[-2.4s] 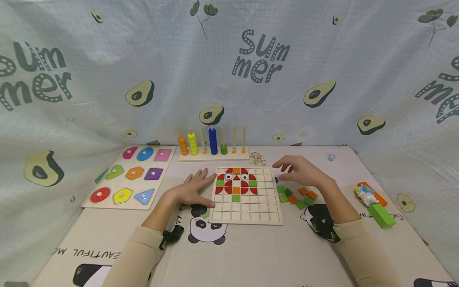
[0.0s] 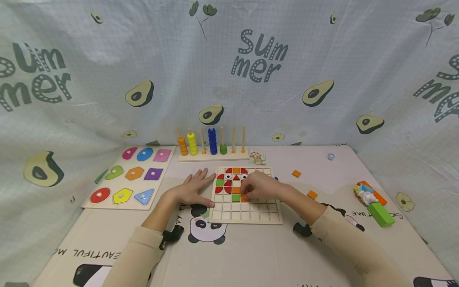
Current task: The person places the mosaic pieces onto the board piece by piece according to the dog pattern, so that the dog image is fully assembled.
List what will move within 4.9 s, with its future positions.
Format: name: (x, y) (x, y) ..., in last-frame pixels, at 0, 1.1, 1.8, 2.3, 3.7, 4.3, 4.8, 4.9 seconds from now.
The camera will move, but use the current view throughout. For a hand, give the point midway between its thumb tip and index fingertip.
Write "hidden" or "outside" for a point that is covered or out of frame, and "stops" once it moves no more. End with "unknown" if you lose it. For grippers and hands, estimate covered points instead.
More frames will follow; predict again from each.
orange square tile: (296, 174) hidden (291, 173) (265, 185) (253, 199) stops
right hand: (239, 197) (275, 168) (286, 173) (261, 187) (260, 190) (284, 191) (290, 191) (291, 191)

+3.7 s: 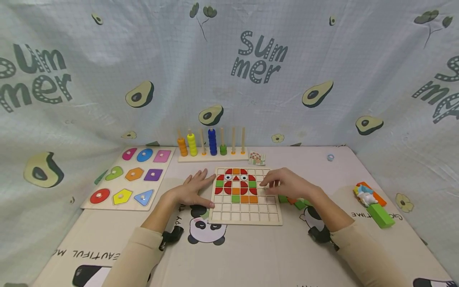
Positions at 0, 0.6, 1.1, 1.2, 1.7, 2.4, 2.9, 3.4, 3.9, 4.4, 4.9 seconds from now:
dark green quarter-circle tile: hidden (288, 193) (293, 192) (294, 192) (297, 191) (262, 198) stops
right hand: (260, 191) (284, 192) (290, 192) (290, 192) (292, 192) (259, 198) (257, 201) (259, 193) (272, 179) stops

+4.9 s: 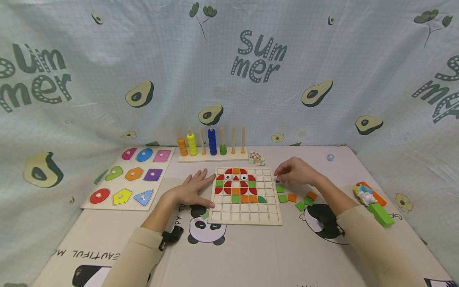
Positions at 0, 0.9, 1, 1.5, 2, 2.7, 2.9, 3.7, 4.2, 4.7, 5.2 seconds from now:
blue leaf-shaped tile: (278, 181) (269, 200) stops
light green square tile: (308, 201) (308, 201) (308, 201) (308, 201) (308, 201) (307, 200) (306, 198) (297, 190) (247, 193) (235, 205) (235, 207)
right hand: (273, 178) (266, 202) (266, 202) (267, 202) (278, 185) (303, 201) (303, 200) (294, 190) (244, 194) (232, 207) (232, 208)

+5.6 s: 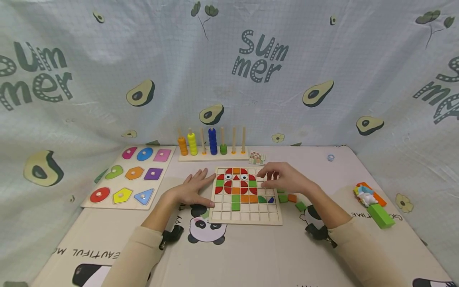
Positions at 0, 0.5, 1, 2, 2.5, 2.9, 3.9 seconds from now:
orange square tile: (292, 198) (292, 198) (292, 195) (256, 195) (246, 206) stops
right hand: (256, 183) (287, 195) (288, 195) (255, 195) (245, 208) (244, 208) (289, 181)

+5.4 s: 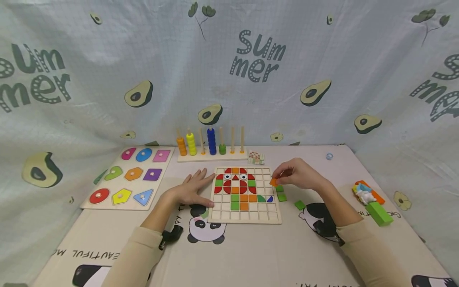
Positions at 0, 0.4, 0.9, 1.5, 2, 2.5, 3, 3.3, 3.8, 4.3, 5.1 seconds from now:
orange square tile: (274, 183) (256, 197) (254, 205) stops
light green square tile: (282, 197) (282, 197) (282, 197) (282, 197) (282, 197) (282, 197) (270, 199) (263, 207) stops
right hand: (271, 181) (254, 194) (249, 205) (253, 199) (275, 186) (277, 199) (266, 201) (259, 211) (259, 210) (263, 196) (276, 188)

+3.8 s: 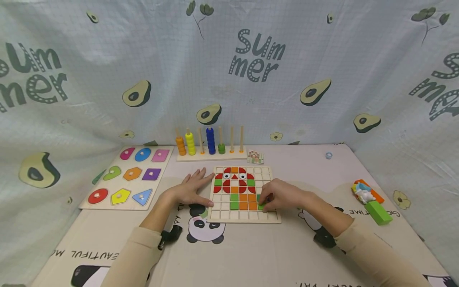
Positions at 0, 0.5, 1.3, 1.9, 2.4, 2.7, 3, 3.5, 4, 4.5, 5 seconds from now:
light green square tile: hidden hidden (278, 187) (258, 180) (234, 210) (234, 214) stops
light green square tile: (299, 204) (299, 204) (299, 204) (299, 204) (299, 204) (299, 204) (299, 204) (299, 204) (299, 204) (297, 204) (291, 199)
right hand: (258, 210) (263, 196) (275, 188) (254, 178) (229, 206) (228, 213) (228, 214) (237, 205) (284, 194) (293, 204) (286, 199)

